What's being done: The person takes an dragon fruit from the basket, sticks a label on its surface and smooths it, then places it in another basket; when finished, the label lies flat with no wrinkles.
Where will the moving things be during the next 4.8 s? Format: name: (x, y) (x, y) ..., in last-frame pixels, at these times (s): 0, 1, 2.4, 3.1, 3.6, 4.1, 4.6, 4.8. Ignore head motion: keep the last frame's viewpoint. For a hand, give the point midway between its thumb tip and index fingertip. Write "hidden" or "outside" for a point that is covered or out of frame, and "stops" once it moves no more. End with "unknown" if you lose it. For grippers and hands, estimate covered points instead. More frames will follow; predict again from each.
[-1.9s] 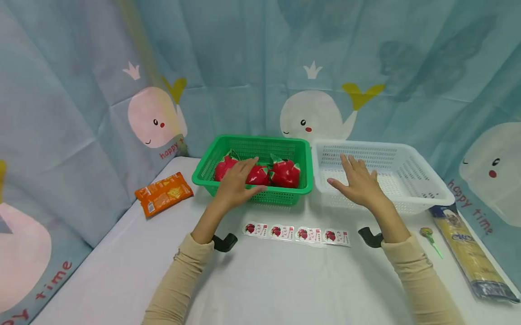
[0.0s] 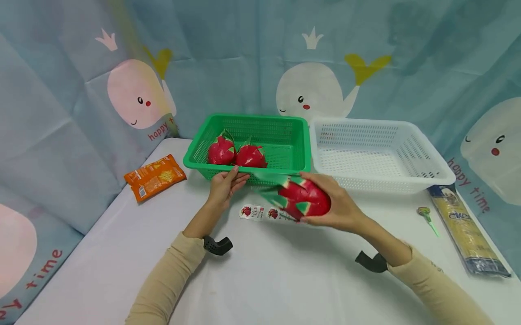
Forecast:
red dragon fruit: (304, 199) (293, 233) stops
white label backing strip: (275, 214) (275, 214) (296, 201) (305, 202) (298, 199) (305, 205) (314, 205) (314, 205)
dragon fruit label sticker: (252, 212) (252, 212) (262, 197) (285, 194) (285, 195) (294, 184) (298, 193) (302, 194)
dragon fruit label sticker: (278, 214) (278, 214) (289, 202) hidden hidden (289, 200) hidden hidden
left hand: (233, 170) (232, 169) (249, 190) (274, 183) (273, 187) (249, 189) (284, 188) (287, 192)
right hand: (296, 199) (294, 222) (323, 208) (278, 189) (279, 193) (291, 176) (295, 188) (304, 189)

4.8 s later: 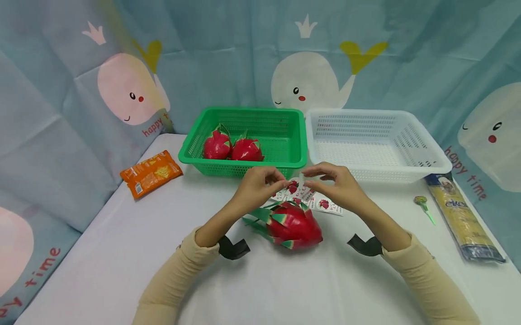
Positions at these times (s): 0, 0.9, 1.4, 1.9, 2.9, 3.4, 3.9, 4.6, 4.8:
red dragon fruit: (292, 226) (292, 226) (296, 222) (294, 217) (290, 213) (288, 212) (286, 216) (289, 222) (288, 225)
dragon fruit label sticker: (297, 188) (309, 229) (309, 227) (301, 213) (296, 205) (294, 202) (292, 207) (296, 217) (300, 230)
left hand: (282, 186) (289, 234) (303, 229) (290, 211) (291, 226) (286, 215) (279, 227) (277, 220) (265, 197)
right hand: (299, 183) (314, 223) (309, 224) (306, 214) (299, 213) (302, 215) (296, 222) (282, 207) (274, 208)

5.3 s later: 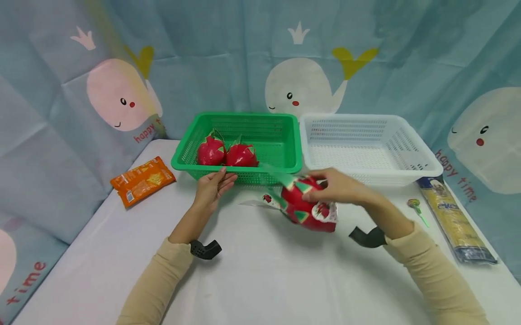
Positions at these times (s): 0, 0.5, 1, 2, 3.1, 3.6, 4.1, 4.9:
red dragon fruit: (307, 203) (388, 142) (387, 156) stops
red dragon fruit: (241, 156) (241, 156) (241, 156) (241, 156) (253, 153) (285, 146) (285, 225) (285, 231)
dragon fruit label sticker: (324, 212) (395, 151) (392, 162) (384, 160) stops
left hand: (221, 169) (220, 170) (219, 170) (213, 169) (206, 170) (205, 169) (205, 169) (215, 170)
right hand: (299, 186) (392, 124) (392, 142) (256, 142) (247, 146) (281, 141) (282, 224) (298, 199)

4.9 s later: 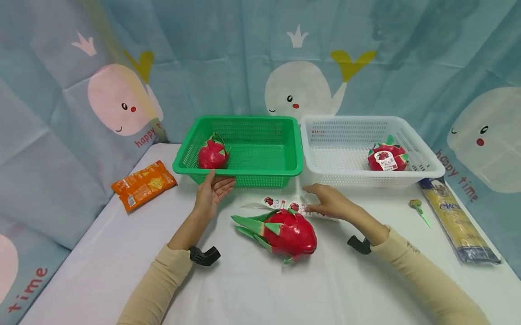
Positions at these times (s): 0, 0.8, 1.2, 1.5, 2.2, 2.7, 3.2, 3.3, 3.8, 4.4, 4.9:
white label backing strip: (291, 206) (284, 199) (291, 194) (300, 193) (288, 197) stops
dragon fruit label sticker: (274, 202) (277, 200) (287, 194) (292, 191) (298, 188) (299, 190) (294, 189) (294, 189) (304, 228) stops
dragon fruit label sticker: (299, 208) (303, 200) (316, 194) (322, 200) (309, 202) (298, 200) stops
left hand: (216, 173) (259, 192) (264, 186) (269, 183) (259, 188) (268, 186) (280, 185) (279, 185) (283, 229) (290, 230) (294, 233)
right hand: (299, 201) (305, 200) (297, 196) (291, 180) (296, 180) (294, 183) (301, 178) (304, 184) (308, 217) (304, 214) (308, 226)

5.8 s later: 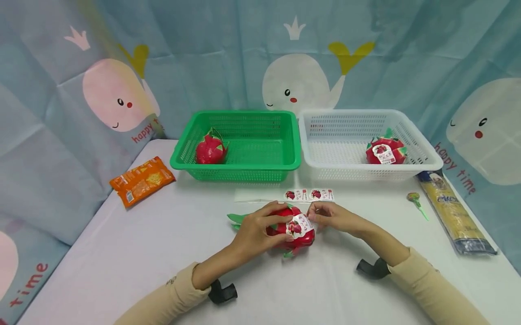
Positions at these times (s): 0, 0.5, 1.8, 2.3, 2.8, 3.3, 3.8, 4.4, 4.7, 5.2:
red dragon fruit: (288, 227) (287, 227) (294, 218) (339, 144) (354, 147) (348, 153) stops
red dragon fruit: (211, 151) (211, 151) (211, 151) (211, 151) (211, 151) (211, 151) (211, 151) (211, 151) (210, 150) (229, 151)
dragon fruit label sticker: (299, 227) (298, 228) (307, 223) (352, 153) (357, 155) stops
left hand: (287, 230) (278, 215) (228, 170) (228, 170) (227, 170) (228, 170) (227, 171) (198, 146) (195, 144) (218, 144)
right hand: (304, 222) (299, 208) (280, 204) (341, 126) (354, 131) (345, 142) (344, 137) (349, 177) (369, 171) (370, 170)

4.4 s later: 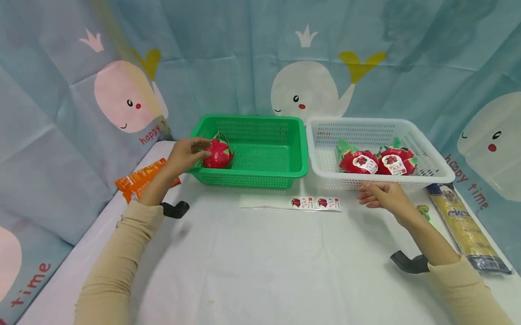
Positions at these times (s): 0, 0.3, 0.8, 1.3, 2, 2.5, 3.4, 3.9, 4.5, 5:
red dragon fruit: (217, 154) (217, 154) (236, 155) (245, 152) (285, 210) (286, 229) stops
white label backing strip: (291, 203) (291, 203) (291, 203) (291, 203) (291, 203) (291, 203) (297, 205) (298, 194) (301, 197) (301, 199)
left hand: (205, 149) (202, 147) (224, 148) (237, 150) (281, 209) (283, 231) (270, 191) (290, 188) stops
right hand: (358, 186) (378, 181) (379, 180) (381, 178) (382, 178) (368, 184) (309, 207) (310, 196) (310, 195) (301, 193)

